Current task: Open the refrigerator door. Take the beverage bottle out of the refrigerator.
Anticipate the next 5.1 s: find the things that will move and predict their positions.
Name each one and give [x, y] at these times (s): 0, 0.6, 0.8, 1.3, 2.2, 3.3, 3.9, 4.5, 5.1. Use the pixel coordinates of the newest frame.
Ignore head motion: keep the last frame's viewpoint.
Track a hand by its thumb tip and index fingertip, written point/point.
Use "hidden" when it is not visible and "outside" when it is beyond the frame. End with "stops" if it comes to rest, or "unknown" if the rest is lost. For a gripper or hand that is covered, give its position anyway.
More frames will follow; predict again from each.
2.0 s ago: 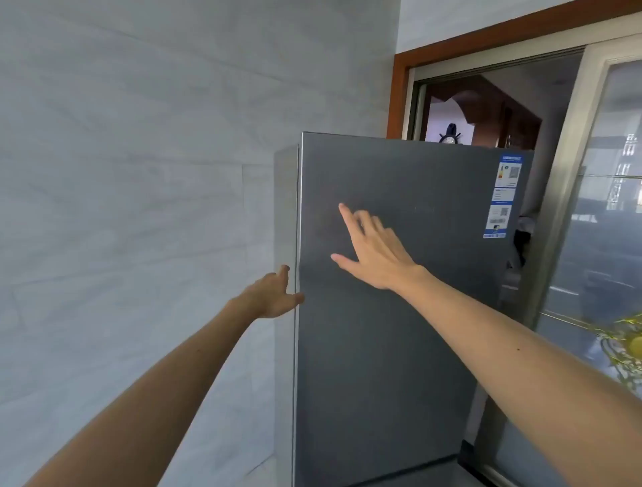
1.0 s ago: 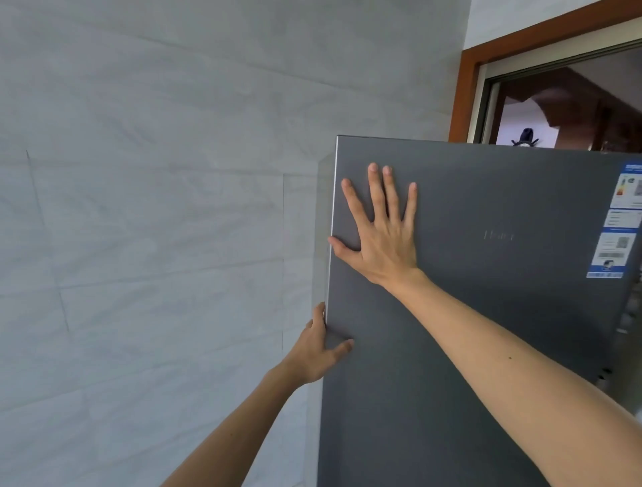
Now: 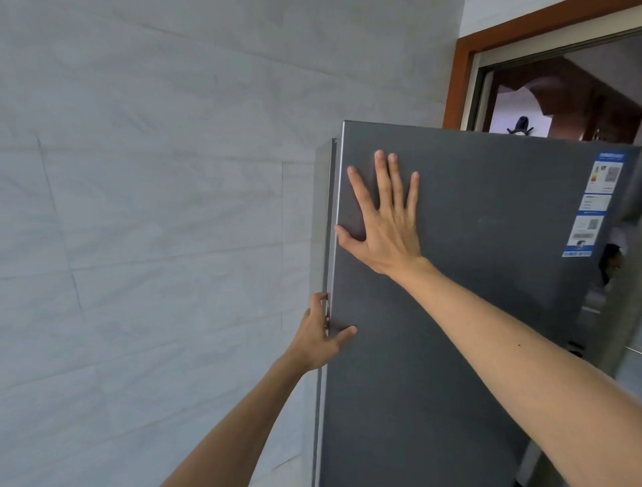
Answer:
grey upper refrigerator door: [466, 316] [470, 350] [471, 354] [490, 387] outside [601, 318] stops
left hand: [357, 328]/[333, 298] [377, 368]/[349, 325] [400, 402]/[368, 348] outside/[438, 387] outside outside outside/[588, 430] outside/[423, 366] [433, 375]/[408, 308]
right hand: [339, 221]/[359, 166] [350, 250]/[396, 177] [374, 261]/[429, 180] [516, 327]/outside unknown

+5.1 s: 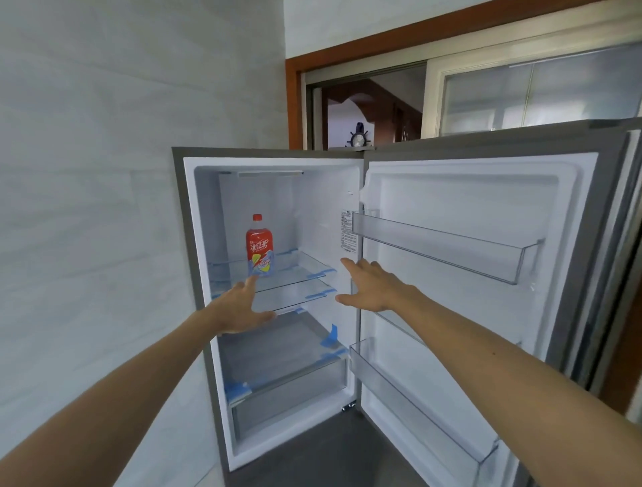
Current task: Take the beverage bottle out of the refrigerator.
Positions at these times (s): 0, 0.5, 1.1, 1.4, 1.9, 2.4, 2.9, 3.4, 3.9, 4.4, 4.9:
iced tea bottle with red and blue label: [260, 248] [260, 248] [260, 248] [260, 248] [260, 248] [265, 240] [266, 237] [267, 249] [268, 273] [297, 279] [344, 304]
red bottle cap: [257, 217] [257, 217] [257, 217] [257, 217] [258, 217] [262, 208] [262, 202] [264, 208] [265, 222] [295, 223] [345, 240]
left hand: [278, 313]/[258, 274] [264, 302]/[245, 270] [265, 269]/[251, 249] [265, 268]/[246, 250] [264, 268]/[247, 253] [259, 261]/[238, 255] [242, 245]/[252, 259] [233, 260]/[248, 274] [225, 283]/[246, 296] [247, 287]/[270, 305] [283, 308]/[306, 326]
right hand: [336, 297]/[343, 258] [302, 285]/[307, 253] [272, 259]/[275, 236] [268, 248]/[270, 228] [253, 244]/[259, 228] [259, 235]/[263, 221] [261, 229]/[264, 213] [261, 240]/[265, 221] [261, 260]/[267, 238] [291, 264]/[296, 240] [338, 287]/[341, 257]

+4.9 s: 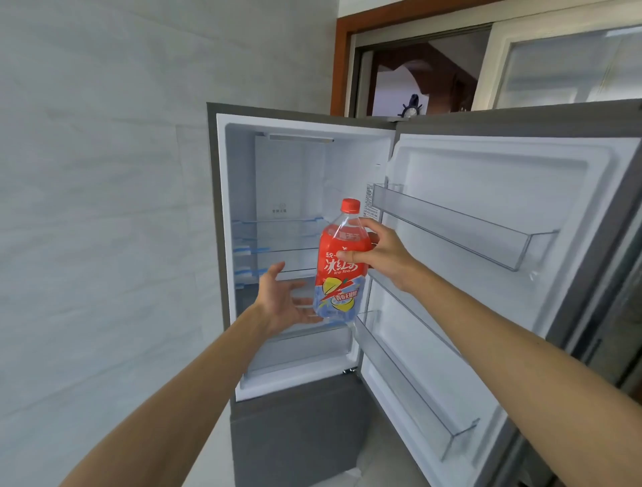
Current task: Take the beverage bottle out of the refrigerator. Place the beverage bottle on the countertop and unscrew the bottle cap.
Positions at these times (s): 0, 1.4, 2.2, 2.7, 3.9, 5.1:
iced tea bottle with red and blue label: [342, 267] [555, 452] hidden hidden hidden hidden
red bottle cap: [350, 206] [619, 360] hidden hidden hidden hidden
left hand: [287, 264]/[309, 285] [455, 380]/[485, 421] unknown
right hand: [337, 250]/[348, 223] [554, 429]/[605, 381] unknown

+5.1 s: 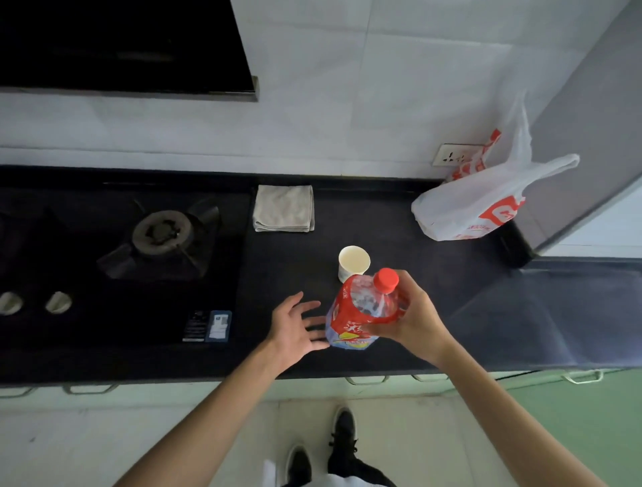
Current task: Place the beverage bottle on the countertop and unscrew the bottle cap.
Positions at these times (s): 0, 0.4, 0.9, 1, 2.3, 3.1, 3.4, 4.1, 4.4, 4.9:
iced tea bottle with red and blue label: [358, 312] [356, 308] [353, 310] [353, 310] [347, 312] [348, 313] [347, 313] [347, 312] [347, 313] [342, 323]
red bottle cap: [386, 280] [371, 283] [365, 287] [365, 287] [357, 284] stops
left hand: [305, 296]/[324, 307] [307, 296]/[324, 306] [307, 298]/[322, 305] [306, 298]/[321, 305] [356, 326]/[343, 282] [355, 326]/[343, 283] [354, 326]/[343, 283] [355, 326]/[342, 282] [355, 327]/[343, 285] [354, 328]/[342, 297]
right hand: [362, 329]/[376, 281] [354, 327]/[364, 279] [349, 328]/[358, 282] [348, 328]/[359, 281] [338, 290]/[373, 289] [348, 293]/[344, 270] [346, 295]/[348, 273] [342, 294]/[349, 276] [350, 300]/[340, 282] [323, 289]/[334, 290]

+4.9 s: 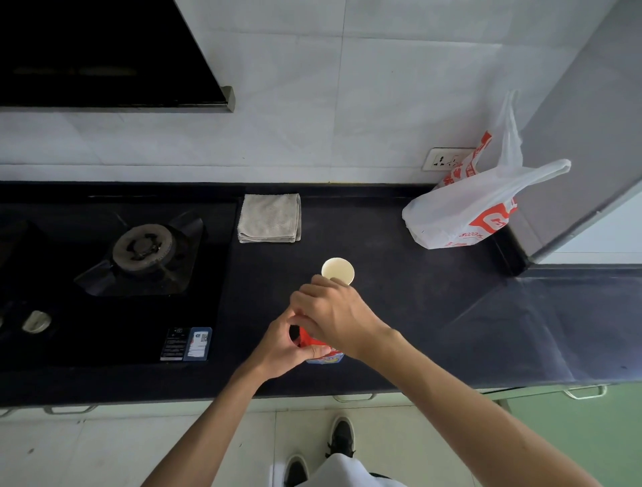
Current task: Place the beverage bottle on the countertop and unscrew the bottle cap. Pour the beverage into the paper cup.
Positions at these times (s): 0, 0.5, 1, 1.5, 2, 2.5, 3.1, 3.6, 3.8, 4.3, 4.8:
iced tea bottle with red and blue label: [318, 343] [324, 333] [326, 329] [327, 320] [332, 315] [333, 317] [329, 318] [328, 319] [328, 318] [331, 317] [325, 247]
red bottle cap: [327, 308] [329, 306] [371, 295] [409, 332] [417, 333] [413, 336] stops
white paper cup: [338, 271] [338, 271] [338, 271] [338, 271] [338, 271] [338, 271] [338, 275] [358, 263] [362, 263] [376, 271] [390, 223]
left hand: [330, 349]/[320, 315] [332, 348]/[321, 301] [329, 349]/[320, 301] [330, 345]/[318, 296] [337, 341]/[323, 292] [339, 338]/[322, 290] [334, 339]/[320, 291] [335, 341]/[321, 292] [336, 346]/[324, 292] [337, 336]/[328, 285] [335, 260]/[329, 209]
right hand: [292, 311]/[305, 312] [320, 316]/[325, 297] [367, 306]/[371, 294] [405, 344]/[404, 327] [412, 347]/[411, 325] [358, 299]/[365, 258] [331, 294]/[336, 257] [345, 278]/[358, 243] [349, 278]/[363, 245] [363, 281]/[379, 249] [378, 235]/[392, 195]

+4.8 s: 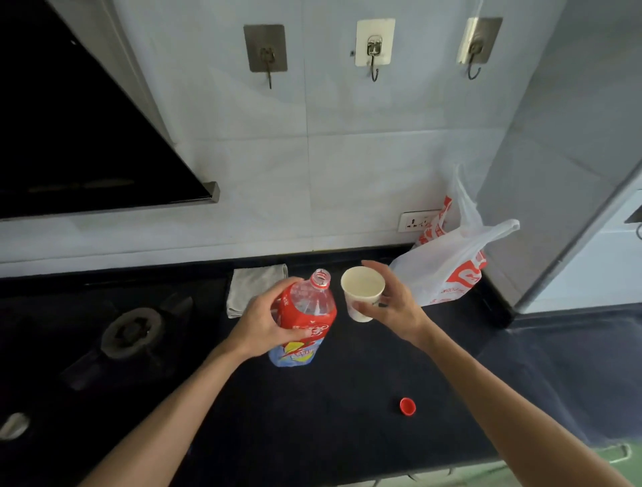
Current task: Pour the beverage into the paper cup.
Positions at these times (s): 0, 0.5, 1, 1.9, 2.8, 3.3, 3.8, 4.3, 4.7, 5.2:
iced tea bottle with red and blue label: [303, 321] [285, 230] [271, 171] [259, 145] [249, 146] [242, 146] [237, 146] [242, 140] [240, 136] [245, 139]
white paper cup: [362, 292] [364, 207] [372, 158] [367, 141] [365, 158] [365, 161] [363, 168] [360, 171] [358, 176] [359, 178]
left hand: [313, 334]/[304, 284] [299, 235]/[302, 175] [293, 164]/[307, 100] [285, 139]/[310, 78] [278, 150]/[308, 95] [271, 153]/[302, 99] [268, 153]/[301, 106] [271, 149]/[305, 104] [269, 148]/[303, 107] [273, 151]/[305, 110]
right hand: [353, 304]/[362, 265] [356, 213]/[363, 176] [369, 158]/[367, 124] [360, 144]/[360, 105] [360, 161]/[358, 124] [361, 164]/[355, 127] [358, 170]/[354, 135] [355, 174]/[352, 140] [354, 180]/[349, 147] [354, 182]/[348, 150]

